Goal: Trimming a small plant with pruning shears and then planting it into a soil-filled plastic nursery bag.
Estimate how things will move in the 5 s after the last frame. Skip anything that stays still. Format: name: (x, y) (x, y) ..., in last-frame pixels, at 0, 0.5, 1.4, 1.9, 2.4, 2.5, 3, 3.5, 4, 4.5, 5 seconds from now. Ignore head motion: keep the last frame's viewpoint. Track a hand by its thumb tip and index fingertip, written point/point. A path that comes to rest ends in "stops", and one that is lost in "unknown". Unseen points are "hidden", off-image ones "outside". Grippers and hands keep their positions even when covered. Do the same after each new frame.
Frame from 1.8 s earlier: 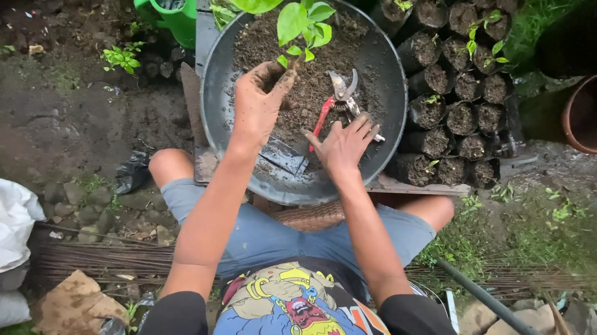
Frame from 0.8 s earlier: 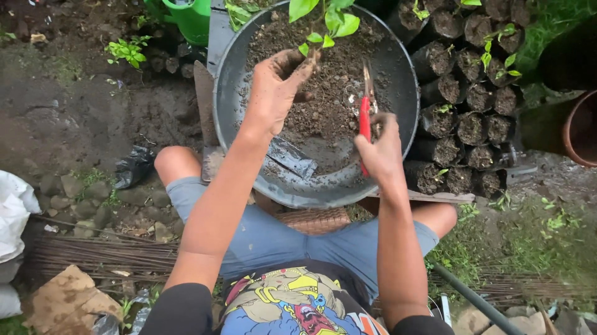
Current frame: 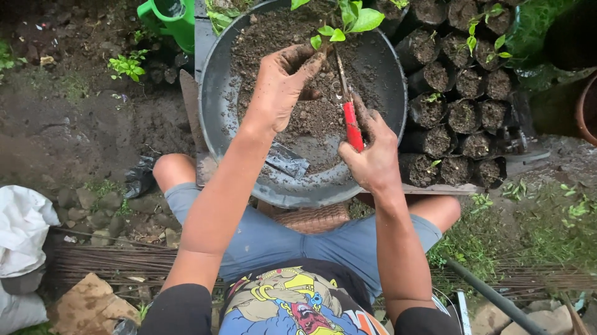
small seedling with woody stem: (329, 33) (335, 36) (332, 31) (332, 34) (326, 29) (329, 30) (336, 28) (331, 26) (339, 32) (336, 38) (341, 35)
red-handled pruning shears: (348, 104) (354, 103) (369, 109) (366, 95) (378, 93) (376, 94) (378, 93) (464, 52) (452, 36) (439, 47) (437, 51)
left hand: (324, 59)/(324, 56) (330, 59)/(329, 61) (331, 60)/(333, 59) (329, 66)/(330, 67) (325, 60)/(331, 56) (327, 61)/(331, 58) (335, 56)/(340, 55) (323, 57)/(326, 55) (330, 62)/(333, 59) stops
right hand: (345, 143)/(350, 140) (348, 140)/(350, 137) (361, 144)/(369, 107) (365, 132)/(365, 110) (376, 134)/(379, 97) (375, 136)/(376, 101) (371, 132)/(381, 92) (461, 108)/(496, 30) (462, 93)/(462, 59) (452, 104)/(456, 28) (449, 109)/(460, 19)

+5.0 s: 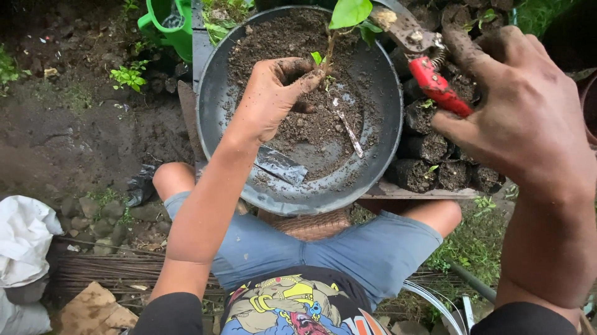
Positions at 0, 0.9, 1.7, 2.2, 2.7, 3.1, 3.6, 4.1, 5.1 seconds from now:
small seedling with woody stem: (331, 47) (327, 62) (257, 102) (257, 103) (257, 105) (256, 106) (256, 106) (252, 107) (297, 95)
red-handled pruning shears: (425, 61) (390, 77) (317, 140) (314, 137) stops
leafy sprig: hidden hidden (322, 82) (322, 82) (333, 61) (308, 78) (297, 36) (204, 5) hidden
left hand: (320, 75)/(322, 72) (314, 92)/(318, 89) (247, 129)/(250, 126) (250, 127)/(254, 123) (252, 135)/(239, 125) (246, 134)/(249, 130) (251, 135)/(240, 125) (248, 134)/(239, 126) (295, 126)/(274, 114)
right hand: (440, 117)/(447, 29) (398, 121)/(412, 57) (309, 167)/(324, 134) (338, 76)/(350, 64) (345, 69)/(345, 55) (324, 88)/(334, 76) (307, 41)/(305, 39) outside/(213, 6) (299, 118)/(298, 109)

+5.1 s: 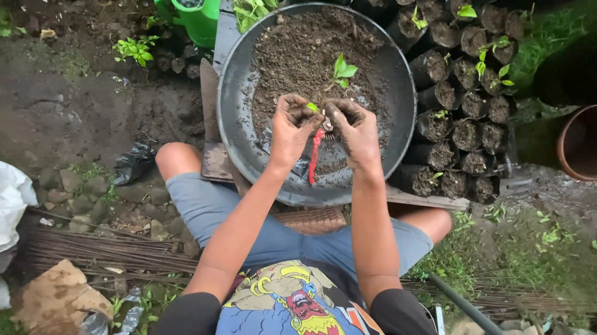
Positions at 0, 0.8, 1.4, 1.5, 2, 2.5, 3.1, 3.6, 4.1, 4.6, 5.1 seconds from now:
small seedling with woody stem: (331, 87) (358, 61) (351, 49) (338, 37) (316, 28) (326, 16) (353, 24) (354, 25) (349, 20) (296, 40) (294, 62)
red-handled pruning shears: (324, 134) (324, 134) (324, 134) (324, 134) (332, 132) (355, 122) (354, 108) (353, 109) (358, 120) (324, 154) (323, 154)
left hand: (324, 116)/(304, 102) (344, 115)/(347, 112) (341, 95)/(343, 88) (332, 84)/(333, 76) (316, 67)/(312, 55) (327, 52)/(324, 40) (347, 60)/(345, 50) (345, 66)/(343, 57) (345, 61)/(341, 59) (299, 76)/(300, 71) (297, 93)/(297, 89)
right hand: (329, 108)/(329, 100) (350, 80)/(346, 79) (361, 89)/(358, 84) (338, 123)/(355, 119) (310, 160)/(335, 155) (347, 155)/(353, 145) (347, 140)/(358, 106) (346, 141)/(357, 108) (346, 147)/(366, 116) (320, 182)/(329, 146) (330, 110)/(326, 103)

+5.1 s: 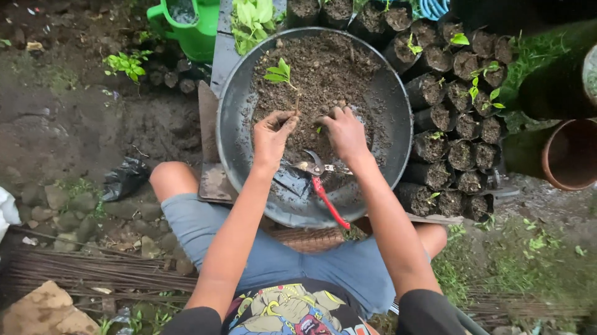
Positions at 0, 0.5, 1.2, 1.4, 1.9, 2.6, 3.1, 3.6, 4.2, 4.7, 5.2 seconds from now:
small seedling with woody stem: (293, 87) (288, 86) (283, 89) (283, 89) (302, 97) (312, 73) (311, 60) (327, 63) (329, 70) (332, 68) (336, 75)
red-handled pruning shears: (322, 176) (322, 176) (322, 176) (322, 176) (322, 176) (322, 176) (334, 177) (354, 153) (351, 138) (358, 127) (358, 123)
tiny green leaf: (318, 129) (305, 54) hidden hidden hidden hidden hidden hidden hidden hidden hidden
left hand: (296, 117)/(296, 112) (295, 120)/(293, 114) (294, 119)/(292, 114) (295, 119)/(293, 114) (312, 122)/(311, 117) (313, 101)/(312, 101) (310, 89)/(310, 91) (321, 90)/(319, 89) (325, 94)/(326, 93) (333, 99)/(331, 105) (335, 107)/(330, 117)
right hand: (326, 130)/(323, 124) (308, 60)/(308, 49) (276, 7)/outside (290, 44)/(290, 35) (313, 106)/(313, 86) (312, 204)/(338, 179) (332, 206)/(342, 195) (341, 179)/(359, 167) (338, 163)/(352, 148) (350, 162)/(364, 142) (355, 154)/(375, 133)

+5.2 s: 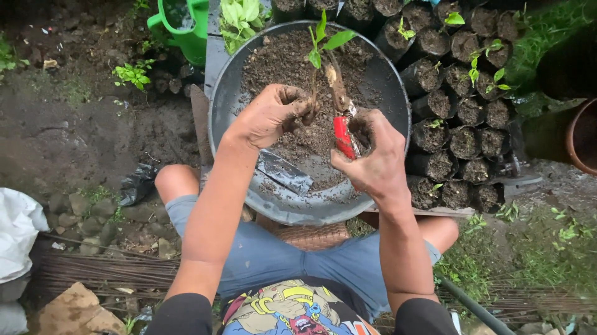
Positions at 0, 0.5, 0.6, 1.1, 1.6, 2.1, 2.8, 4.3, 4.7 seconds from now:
small seedling with woody stem: (315, 67) (316, 67) (315, 67) (318, 70) (318, 71) (317, 71) (259, 46) (227, 75) (227, 74)
red-handled pruning shears: (343, 114) (344, 115) (343, 114) (344, 118) (343, 117) (343, 118) (323, 148) stops
left hand: (317, 100)/(314, 110) (320, 99)/(317, 107) (319, 97)/(318, 106) (319, 99)/(317, 107) (320, 100)/(320, 109) (314, 100)/(316, 106) (267, 76)/(272, 77) (240, 101)/(241, 103) (241, 98)/(242, 100)
right hand: (340, 147)/(358, 124) (336, 144)/(353, 130) (337, 144)/(355, 133) (337, 146)/(355, 135) (336, 146)/(355, 135) (332, 144)/(355, 138) (310, 173)/(330, 156) outside (286, 4)/outside

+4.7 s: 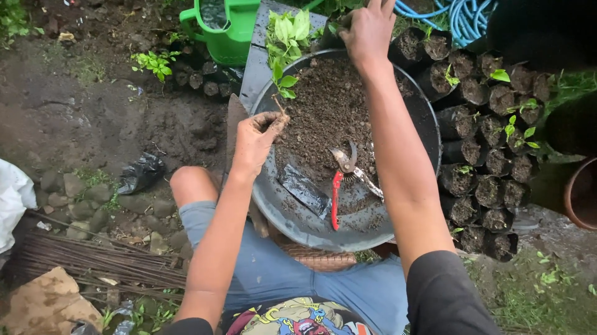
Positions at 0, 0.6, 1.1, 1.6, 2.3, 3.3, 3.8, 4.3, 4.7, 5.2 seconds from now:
small seedling with woody stem: (277, 93) (295, 81) (354, 99) (347, 131) (305, 147) (296, 148) (303, 142) (371, 175) (367, 179) (375, 191)
red-handled pruning shears: (348, 171) (348, 171) (348, 171) (352, 178) (404, 156) (408, 170) stops
black plastic nursery bag: (306, 191) (306, 191) (306, 191) (306, 191) (306, 191) (306, 191) (306, 191) (306, 191) (308, 195) (335, 189)
left hand: (287, 118)/(286, 120) (303, 113)/(302, 111) (346, 128)/(348, 129) (342, 156)/(338, 151) (301, 167)/(301, 163) (300, 169)/(295, 162) (304, 165)/(305, 164) (328, 186)/(322, 181) (287, 177)/(284, 176) (329, 176)/(324, 173)
right hand: (337, 29)/(349, 22) (323, 12)/outside (375, 131)/(372, 120) (374, 197)/(383, 188) (415, 174)/(427, 170) (350, 107)/(351, 100) (352, 73)/(358, 63) (361, 187)/(380, 167) (362, 198)/(366, 180) (355, 191)/(344, 173)

